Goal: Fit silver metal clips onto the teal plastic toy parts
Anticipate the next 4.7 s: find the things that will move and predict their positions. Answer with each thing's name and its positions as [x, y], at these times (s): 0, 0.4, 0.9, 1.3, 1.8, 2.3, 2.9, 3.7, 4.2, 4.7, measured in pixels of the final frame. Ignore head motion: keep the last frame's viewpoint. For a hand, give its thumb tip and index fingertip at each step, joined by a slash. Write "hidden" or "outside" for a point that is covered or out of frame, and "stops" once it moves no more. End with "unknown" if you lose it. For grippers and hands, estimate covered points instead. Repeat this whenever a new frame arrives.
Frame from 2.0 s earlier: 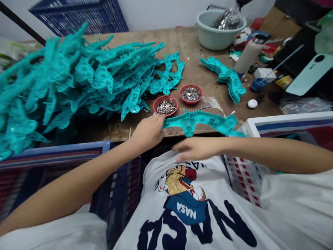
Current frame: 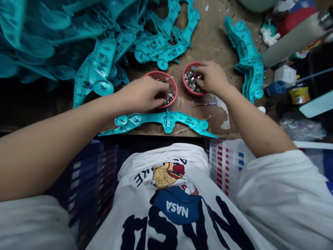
teal plastic toy part: [168, 120] [168, 120] [177, 121] [162, 124] [162, 117] stops
left hand: [163, 102]/[162, 100] [159, 103]/[161, 107] [170, 131]/[181, 122] [176, 119]/[175, 117] [160, 93]/[159, 90] [162, 92]/[165, 88] [160, 97]/[162, 94] [170, 94]/[168, 89] [183, 96]/[184, 86] [182, 91]/[183, 77]
right hand: [196, 79]/[193, 77] [204, 77]/[200, 76] [192, 78]/[192, 74] [185, 105]/[185, 104] [192, 112]/[185, 114] [187, 116]/[186, 119] [188, 116]/[185, 120] [175, 118]/[180, 113] [171, 99]/[174, 90] [183, 91]/[178, 87]

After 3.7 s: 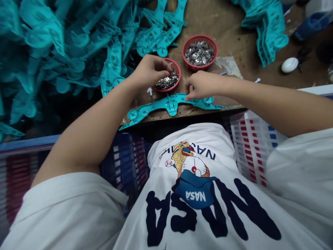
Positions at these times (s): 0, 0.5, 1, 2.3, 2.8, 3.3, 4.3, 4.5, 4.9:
left hand: [173, 75]/[171, 73] [183, 70]/[184, 62] [181, 64]/[180, 53] [181, 102]/[186, 103] [181, 101]/[184, 103] stops
right hand: [184, 100]/[188, 94] [172, 75]/[174, 68] [181, 62]/[177, 64] [188, 96]/[186, 97] [189, 97]/[185, 98] [188, 96]/[185, 97] [191, 95]/[189, 95] [190, 96]/[188, 96] [189, 97]/[187, 98]

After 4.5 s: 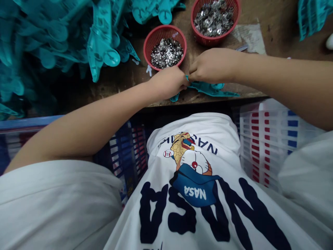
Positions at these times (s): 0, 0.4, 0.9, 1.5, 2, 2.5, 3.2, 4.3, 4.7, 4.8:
left hand: [183, 86]/[186, 90] [183, 87]/[187, 89] [183, 83]/[188, 87] [165, 51]/[171, 51] [171, 42]/[174, 42] [180, 45]/[186, 30] [175, 71]/[175, 61] [182, 37]/[184, 43] [183, 33]/[189, 47] [186, 37]/[188, 47]
right hand: [195, 79]/[193, 80] [194, 80]/[192, 81] [194, 77]/[191, 79] [191, 56]/[188, 55] [188, 48]/[179, 51] [184, 47]/[174, 44] [185, 52]/[179, 56] [174, 49]/[165, 38] [178, 39]/[172, 37] [177, 40]/[175, 39]

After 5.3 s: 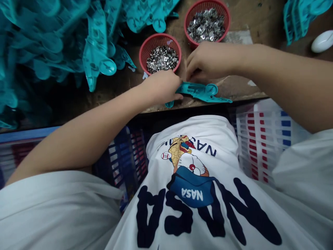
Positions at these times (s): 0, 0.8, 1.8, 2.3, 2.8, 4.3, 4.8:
teal plastic toy part: [172, 95] [171, 95] [171, 92] [179, 87] [172, 92] [173, 97] [183, 77]
left hand: [180, 95]/[178, 87] [178, 93]/[180, 85] [180, 85]/[180, 74] [184, 91]/[183, 83] [180, 90]/[180, 83] [176, 93]/[180, 88] [148, 32]/[170, 27]
right hand: [190, 78]/[185, 80] [188, 86]/[184, 88] unknown

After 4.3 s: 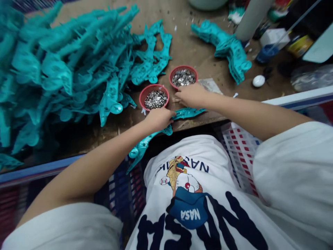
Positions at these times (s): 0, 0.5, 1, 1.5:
teal plastic toy part: [168, 124] [174, 108] [206, 69] [203, 75]
left hand: [170, 120]/[173, 116] [149, 98]/[160, 93] [155, 104]/[159, 105] [155, 106]/[159, 108]
right hand: [181, 102]/[179, 99] [195, 106]/[187, 92] [206, 79]/[214, 74] [218, 57]/[225, 50]

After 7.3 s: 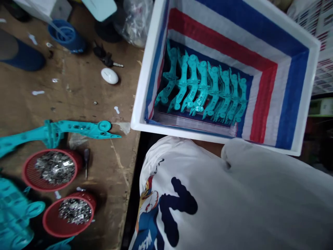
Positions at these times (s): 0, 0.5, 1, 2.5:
teal plastic toy part: [50, 132] [50, 132] [50, 132] [18, 99]

